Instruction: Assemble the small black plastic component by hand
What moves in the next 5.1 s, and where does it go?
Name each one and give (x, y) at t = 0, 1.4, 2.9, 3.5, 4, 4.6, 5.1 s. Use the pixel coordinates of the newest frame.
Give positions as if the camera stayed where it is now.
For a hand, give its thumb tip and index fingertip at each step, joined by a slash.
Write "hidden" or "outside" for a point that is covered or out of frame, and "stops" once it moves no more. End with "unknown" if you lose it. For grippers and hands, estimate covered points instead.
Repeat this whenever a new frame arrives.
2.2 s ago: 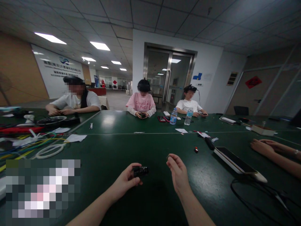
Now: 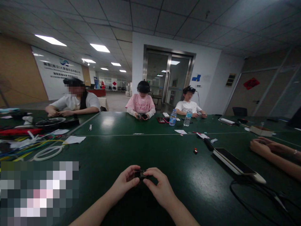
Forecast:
right hand: (145, 180)/(143, 176) (146, 180)/(143, 175) (147, 180)/(143, 174) (145, 185)/(139, 174) stops

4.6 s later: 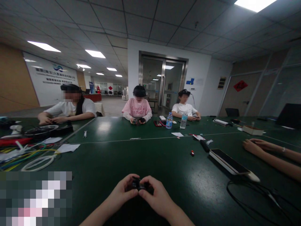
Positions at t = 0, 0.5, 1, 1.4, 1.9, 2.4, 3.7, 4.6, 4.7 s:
tiny metal clip: (140, 184) (140, 183) (140, 182) (140, 182) (151, 170) (163, 165) (158, 166) stops
right hand: (141, 192)/(139, 186) (142, 193)/(139, 186) (141, 193)/(138, 186) (142, 193)/(139, 186) (151, 172)/(151, 168) (166, 164)/(165, 162) (160, 166)/(159, 163) stops

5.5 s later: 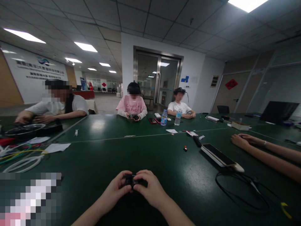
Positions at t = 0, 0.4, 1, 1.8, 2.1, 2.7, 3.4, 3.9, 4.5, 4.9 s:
right hand: (135, 187)/(133, 180) (133, 191)/(132, 176) (136, 186)/(133, 178) (137, 182)/(135, 172) (137, 183)/(135, 172) (138, 181)/(136, 172) (137, 182)/(135, 172) (137, 182)/(135, 173) (136, 184)/(135, 173) (135, 187)/(133, 180)

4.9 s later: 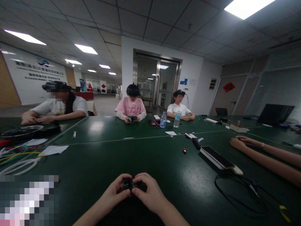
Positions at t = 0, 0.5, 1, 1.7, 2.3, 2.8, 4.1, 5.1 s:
tiny metal clip: (133, 184) (133, 184) (138, 177) (147, 168) (146, 170) (132, 182) (132, 181) (132, 184)
left hand: (130, 190)/(132, 179) (129, 188)/(132, 176) (128, 185)/(130, 176) (126, 182)/(128, 174) (129, 186)/(129, 175) (130, 189)/(132, 177) (129, 190)/(130, 175) (131, 192)/(132, 179)
right hand: (133, 191)/(132, 183) (133, 190)/(131, 183) (140, 180)/(138, 174) (147, 170)/(147, 165) (145, 173)/(144, 168) (133, 191)/(131, 183) (135, 186)/(134, 175) (134, 190)/(132, 183)

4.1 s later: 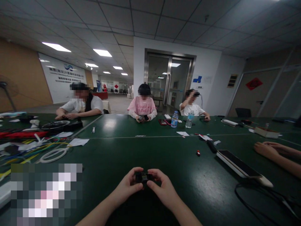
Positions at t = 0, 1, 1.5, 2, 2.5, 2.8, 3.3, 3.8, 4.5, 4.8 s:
tiny metal clip: (144, 177) (145, 180) (145, 180) (145, 179) (146, 181) (145, 181) (146, 181) (146, 180) (149, 175) (154, 172)
right hand: (148, 182)/(146, 172) (147, 186)/(145, 179) (149, 185)/(145, 177) (150, 184)/(146, 177) (146, 187)/(144, 181) (146, 188)/(144, 181) (147, 188)/(144, 181) (147, 188)/(144, 181) (151, 180)/(149, 174) (155, 175)/(153, 170)

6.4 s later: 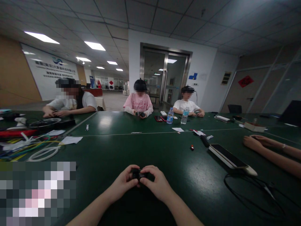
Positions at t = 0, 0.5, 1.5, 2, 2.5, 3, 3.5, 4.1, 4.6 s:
tiny metal clip: (141, 175) (141, 175) (140, 173) (140, 173) (140, 172) (141, 174) (141, 175) (141, 175) (151, 165)
right hand: (142, 180)/(140, 174) (141, 181)/(141, 174) (144, 179)/(141, 173) (144, 178)/(140, 173) (145, 177)/(140, 173) (144, 179)/(137, 172) (143, 182)/(139, 174) (142, 181)/(141, 176) (151, 166)/(151, 162)

